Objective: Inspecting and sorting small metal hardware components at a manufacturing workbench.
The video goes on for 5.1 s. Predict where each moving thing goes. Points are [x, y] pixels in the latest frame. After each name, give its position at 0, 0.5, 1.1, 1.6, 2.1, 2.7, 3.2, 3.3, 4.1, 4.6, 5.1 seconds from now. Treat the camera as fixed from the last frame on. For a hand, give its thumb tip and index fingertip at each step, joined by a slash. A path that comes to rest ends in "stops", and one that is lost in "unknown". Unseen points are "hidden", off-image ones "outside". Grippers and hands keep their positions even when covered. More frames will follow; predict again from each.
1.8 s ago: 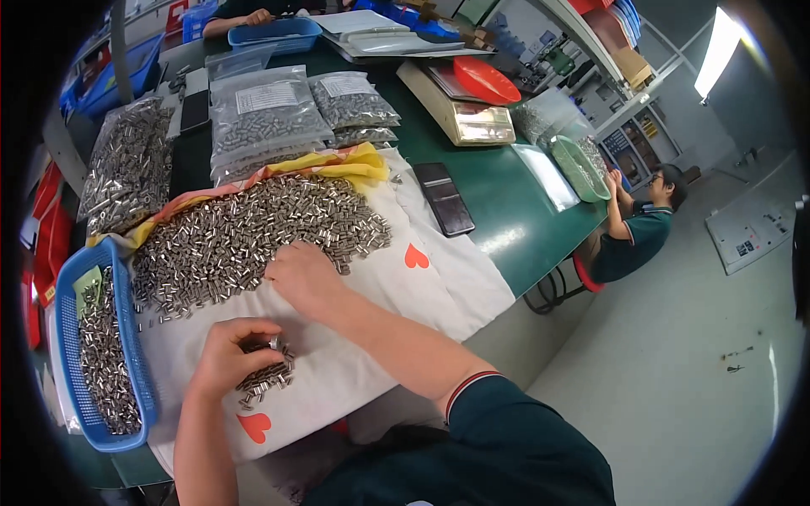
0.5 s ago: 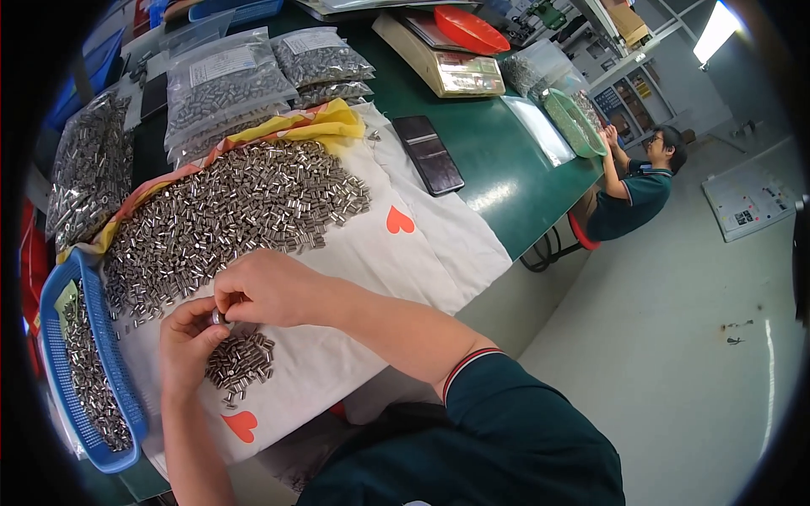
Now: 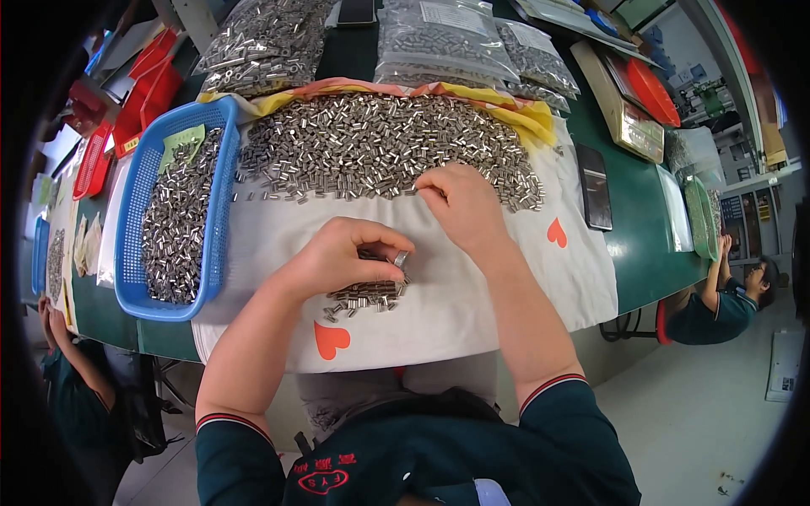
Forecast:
round metal ring gauge: [400, 259] [384, 215] [381, 220] [406, 266] [386, 216] [387, 216] [402, 251] [398, 239] [388, 212] [386, 220] [410, 268]
small metal cylinder: hidden hidden hidden [436, 196] [401, 208] hidden hidden hidden hidden hidden hidden
left hand: [399, 277]/[406, 249] [385, 229]/[389, 202] [384, 234]/[385, 207] [401, 284]/[409, 254] [388, 231]/[392, 204] [388, 231]/[390, 204] [396, 272]/[407, 242] [396, 262]/[406, 233] [388, 227]/[391, 202] [387, 233]/[391, 207] [406, 287]/[414, 255]
right hand: [426, 190]/[425, 184] [409, 212]/[408, 207] [400, 227]/[404, 220] [451, 198]/[449, 192] [416, 213]/[415, 208] [403, 222]/[405, 212] [430, 195]/[430, 188] [419, 196]/[423, 193] [402, 220]/[401, 213] [408, 223]/[406, 215] [418, 191]/[417, 187]

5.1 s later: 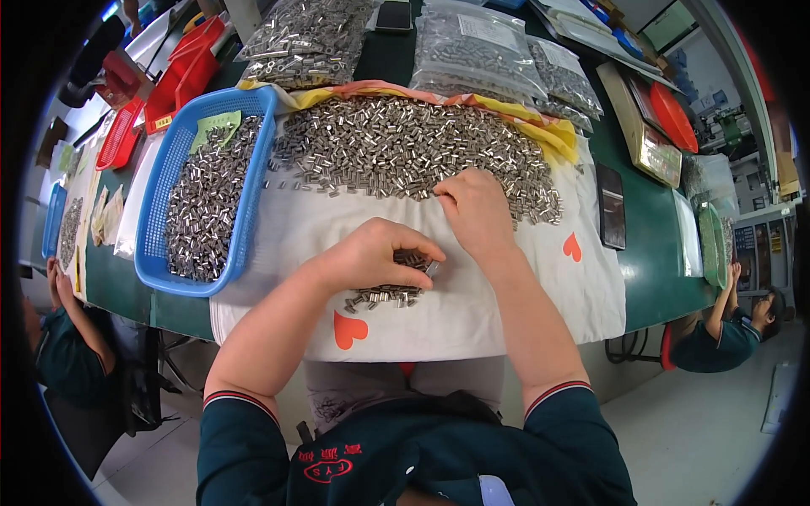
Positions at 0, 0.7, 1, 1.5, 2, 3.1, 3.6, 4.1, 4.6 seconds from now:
round metal ring gauge: [432, 268] [416, 223] [414, 212] [417, 219] [417, 226] [411, 226] [497, 282] [511, 298] [487, 278]
left hand: [427, 286]/[437, 256] [417, 240]/[424, 214] [411, 226]/[417, 199] [415, 231]/[419, 206] [416, 241]/[421, 216] [413, 243]/[416, 216] [496, 299]/[500, 271] [511, 304]/[516, 287] [483, 266]/[493, 262]
right hand: [445, 196]/[443, 192] [439, 212]/[438, 206] [431, 219]/[430, 213] [431, 226]/[431, 219] [433, 233]/[430, 229] [431, 243]/[430, 232] [513, 304]/[517, 297] [550, 259]/[548, 253] [512, 209]/[508, 212]

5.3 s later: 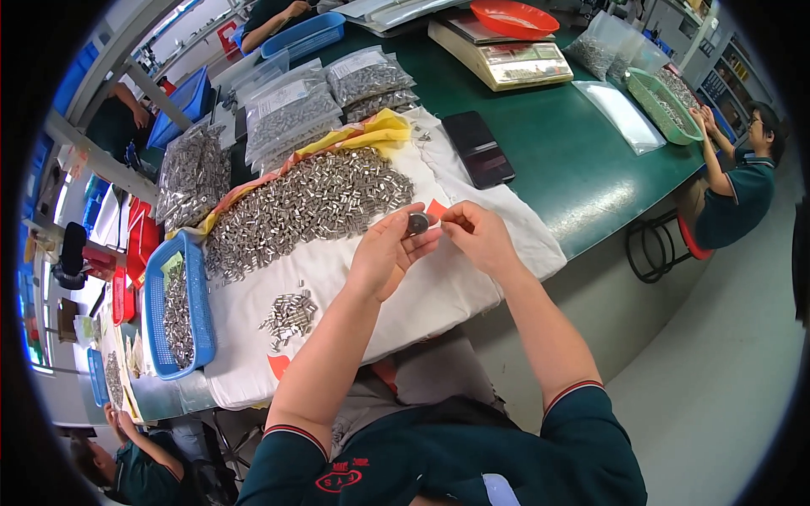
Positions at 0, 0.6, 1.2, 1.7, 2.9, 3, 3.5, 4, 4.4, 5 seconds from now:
round metal ring gauge: [416, 224] [405, 244] [491, 225] [474, 219] [324, 276] [293, 271] [277, 273] [280, 279] [283, 278] [312, 297]
left hand: [400, 213]/[419, 206] [408, 253]/[415, 232] [493, 224]/[504, 224] [474, 215]/[488, 209] [326, 283]/[328, 268] [297, 277]/[296, 262] [279, 282]/[272, 264] [286, 295]/[278, 262] [289, 294]/[282, 266] [315, 311]/[309, 286]
right hand: [447, 225]/[446, 222] [407, 216]/[402, 208] [498, 200]/[477, 207] [492, 213]/[474, 206] [359, 215]/[353, 215] [320, 233]/[318, 235] [280, 255]/[281, 256] [283, 267]/[278, 264] [294, 272]/[278, 274] [323, 229]/[321, 228]

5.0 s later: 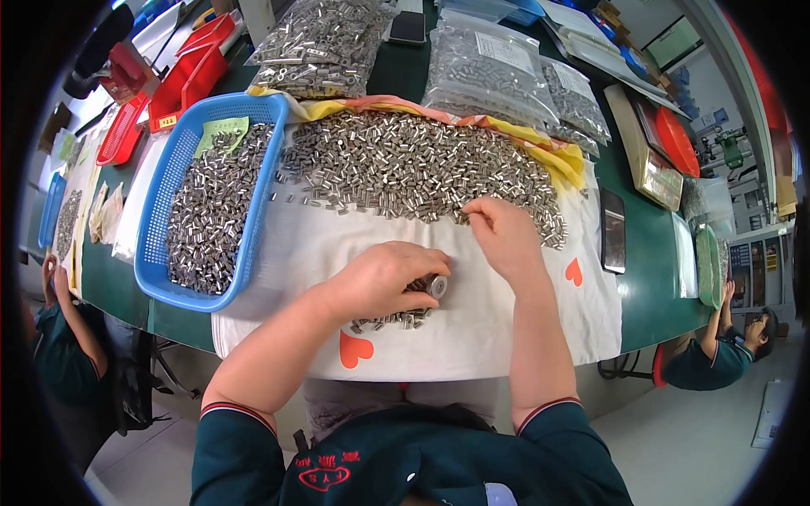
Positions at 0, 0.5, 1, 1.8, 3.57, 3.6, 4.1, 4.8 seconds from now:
round metal ring gauge: [437, 286] [433, 288] [413, 244] [419, 253] [420, 255] [419, 259] [429, 271] [418, 237]
left hand: [430, 301]/[440, 272] [424, 302]/[436, 274] [412, 262]/[416, 231] [419, 272]/[424, 241] [423, 272]/[428, 243] [422, 278]/[429, 249] [424, 293]/[432, 261] [419, 255]/[424, 224]
right hand: [476, 216]/[470, 211] [463, 230]/[464, 227] [454, 235]/[453, 235] [437, 254]/[435, 247] [438, 253]/[441, 245] [443, 254]/[445, 245] [455, 224]/[453, 218] [437, 244]/[434, 236]

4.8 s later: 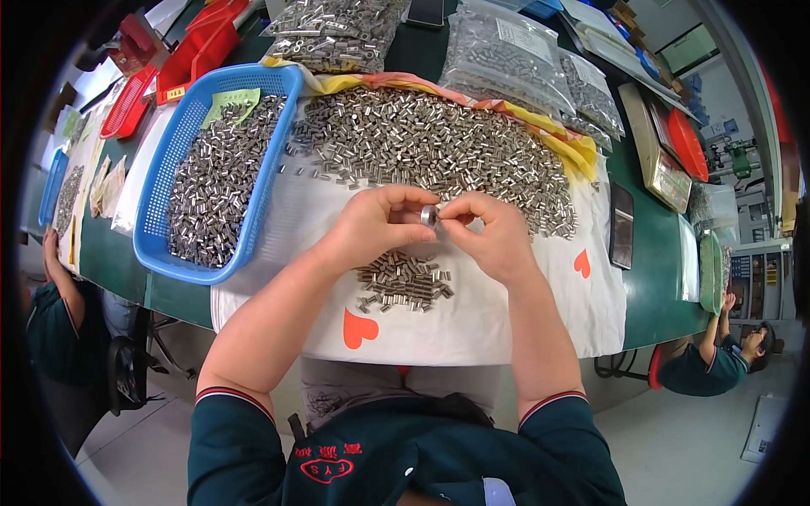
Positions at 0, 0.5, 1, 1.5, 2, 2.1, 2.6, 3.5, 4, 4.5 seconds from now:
round metal ring gauge: [428, 216] [428, 222] [433, 247] [424, 215] [431, 222] [438, 220] [425, 219] [437, 237] [392, 213] [421, 232]
left hand: [429, 235]/[435, 204] [431, 242]/[434, 214] [428, 269]/[440, 238] [423, 234]/[428, 204] [433, 237]/[433, 207] [437, 235]/[438, 207] [425, 238]/[430, 209] [436, 257]/[442, 225] [390, 228]/[402, 193] [421, 248]/[429, 218]
right hand: [447, 224]/[445, 215] [444, 230]/[446, 223] [477, 215]/[479, 212] [445, 221]/[442, 214] [445, 229]/[448, 227] [447, 228]/[450, 226] [444, 231]/[446, 226] [472, 210]/[476, 208] [427, 225]/[429, 222] [444, 237]/[441, 227]

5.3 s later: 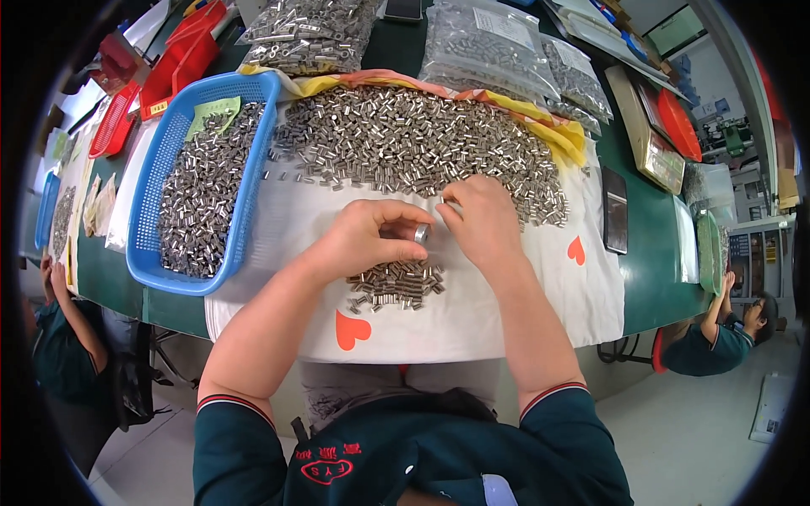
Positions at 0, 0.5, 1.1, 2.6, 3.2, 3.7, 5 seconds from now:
round metal ring gauge: [421, 233] [413, 214] [414, 212] [414, 216] [416, 225] [419, 243] [414, 219]
left hand: [418, 255]/[426, 224] [412, 235]/[418, 202] [417, 231]/[420, 203] [416, 232]/[422, 203] [418, 240]/[423, 210] [420, 266]/[432, 233] [414, 245]/[423, 212]
right hand: [448, 203]/[451, 198] [441, 211]/[438, 208] [433, 223]/[436, 215] [430, 221]/[429, 212] [434, 228]/[436, 217] [427, 210]/[425, 201] [435, 204]/[435, 195]

